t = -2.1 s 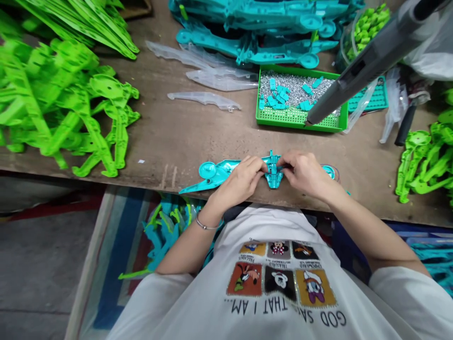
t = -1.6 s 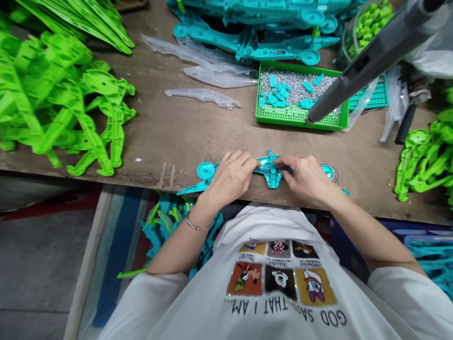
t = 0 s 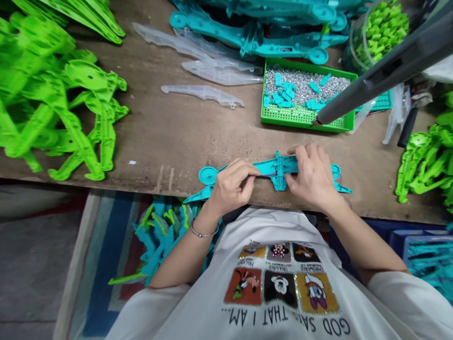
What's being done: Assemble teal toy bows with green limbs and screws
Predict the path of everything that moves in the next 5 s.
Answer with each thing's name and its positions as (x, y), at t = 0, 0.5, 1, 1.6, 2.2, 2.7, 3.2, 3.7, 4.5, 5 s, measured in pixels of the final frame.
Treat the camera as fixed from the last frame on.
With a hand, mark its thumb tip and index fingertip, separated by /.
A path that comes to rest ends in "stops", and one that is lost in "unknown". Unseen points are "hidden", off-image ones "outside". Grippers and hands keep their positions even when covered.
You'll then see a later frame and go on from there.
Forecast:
thin red and black wire: (262, 174) (263, 173) (259, 170) (258, 167) (214, 166) (192, 167) (194, 165) (199, 164) (221, 165) (226, 166)
left hand: (253, 178)/(260, 178) (253, 178)/(261, 178) (249, 167)/(253, 164) (248, 162)/(254, 160) (196, 164)/(201, 155) (174, 165)/(172, 159) (182, 161)/(179, 155) (177, 161)/(178, 156) (212, 174)/(208, 166) (221, 172)/(218, 167)
right hand: (290, 172)/(290, 155) (288, 170)/(281, 155) (317, 176)/(317, 166) (322, 170)/(314, 168) (303, 176)/(295, 169) (294, 176)/(297, 175) (297, 175)/(298, 177) (301, 168)/(299, 169) (232, 164)/(226, 169) (232, 168)/(223, 161)

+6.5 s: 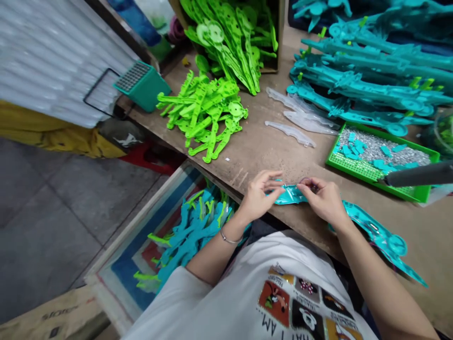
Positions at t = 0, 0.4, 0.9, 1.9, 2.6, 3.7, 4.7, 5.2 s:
green plastic bow limb: (228, 131) (229, 130) (262, 155) (277, 177) (282, 175) stops
thin red and black wire: (302, 182) (306, 182) (325, 191) (334, 190) (339, 189) (296, 174) (293, 178) (294, 180)
left hand: (280, 187)/(278, 172) (228, 142)/(225, 133) (250, 163)/(256, 154) (267, 171)/(278, 174) (297, 222)/(306, 186) (283, 186)/(283, 181) (289, 185)/(283, 174) (294, 184)/(284, 176)
right hand: (298, 186)/(298, 190) (301, 186)/(302, 186) (321, 194)/(320, 194) (328, 190)/(327, 191) (335, 190)/(334, 191) (289, 179)/(294, 186) (289, 181)/(291, 187) (293, 184)/(293, 188)

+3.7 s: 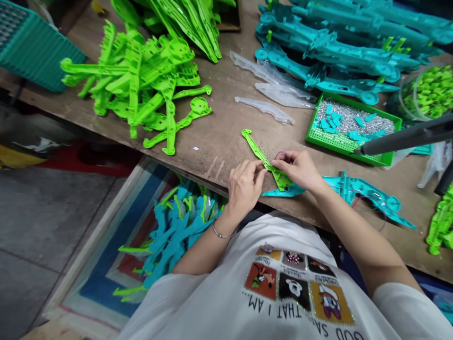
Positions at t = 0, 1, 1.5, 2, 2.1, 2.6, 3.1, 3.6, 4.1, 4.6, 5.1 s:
thin red and black wire: (278, 156) (275, 161) (277, 162) (278, 162) (278, 162) (274, 159) (278, 165) (278, 166) (273, 164) (270, 159) (275, 163)
left hand: (266, 171)/(265, 166) (272, 169)/(265, 158) (277, 167)/(265, 160) stops
right hand: (271, 162)/(278, 169) (272, 165)/(274, 170) (276, 167)/(276, 171) (279, 169)/(275, 167) (279, 168)/(275, 167) (273, 163)/(270, 160) (284, 176)/(277, 173) (283, 176)/(278, 177) (274, 161)/(267, 161) (270, 157)/(264, 150) (280, 170)/(279, 160)

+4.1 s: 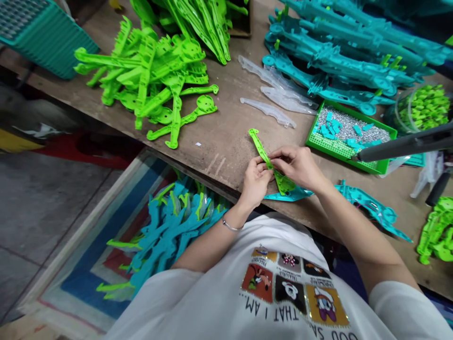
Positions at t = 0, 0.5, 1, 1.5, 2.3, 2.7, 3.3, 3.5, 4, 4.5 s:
thin red and black wire: (273, 164) (269, 159) (274, 164) (274, 164) (268, 158) (268, 154) (263, 154) stops
left hand: (277, 170)/(267, 158) (277, 169)/(267, 159) (277, 169)/(267, 159) (276, 171)/(267, 159) (272, 159)/(263, 154) stops
right hand: (274, 161)/(267, 160) (270, 157)/(264, 150) (279, 170)/(279, 161) (275, 171)/(268, 158) (272, 155)/(266, 155) (268, 153)/(265, 147) (261, 148)/(257, 146) (261, 151)/(258, 146) (262, 150)/(255, 149) (264, 147)/(258, 148)

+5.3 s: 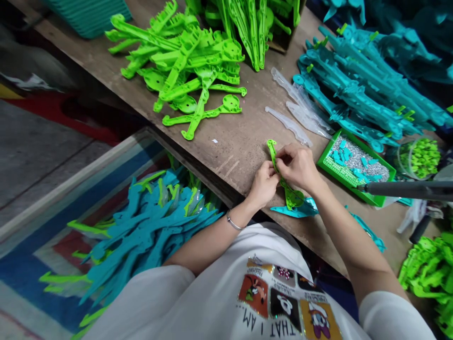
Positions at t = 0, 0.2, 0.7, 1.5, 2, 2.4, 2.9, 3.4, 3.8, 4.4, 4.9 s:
thin red and black wire: (277, 169) (279, 169) (279, 170) (279, 169) (280, 170) (280, 170) (281, 174) (282, 178) (287, 184) stops
left hand: (286, 173)/(279, 168) (286, 173)/(279, 168) (285, 174)/(279, 168) (285, 174)/(280, 168) (283, 174)/(278, 169) (283, 174)/(279, 168) (282, 174)/(278, 168) (285, 172)/(278, 168) (284, 169)/(278, 166) (282, 161)/(277, 160) (281, 165)/(279, 161)
right hand: (280, 161)/(276, 160) (281, 160)/(278, 160) (279, 161)/(278, 159) (279, 158)/(278, 154) (283, 162)/(275, 158) (281, 160)/(276, 150) (280, 168)/(275, 160) (305, 168)/(298, 156) (303, 196)/(299, 188) stops

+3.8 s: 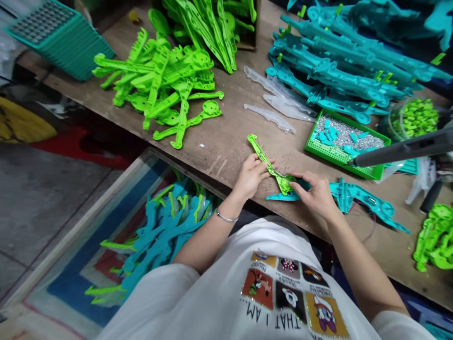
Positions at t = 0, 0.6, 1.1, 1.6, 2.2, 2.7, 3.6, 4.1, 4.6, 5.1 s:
left hand: (269, 159)/(264, 158) (266, 152)/(262, 153) (266, 156)/(264, 152) (272, 161)/(263, 154) (283, 170)/(266, 158) stops
right hand: (292, 182)/(288, 175) (291, 181)/(288, 177) (291, 181)/(288, 176) (291, 181)/(288, 177) (302, 185)/(296, 181) (294, 183)/(290, 182) (281, 181)/(278, 181) (289, 183)/(284, 183) (286, 182)/(284, 182) (287, 178)/(286, 180)

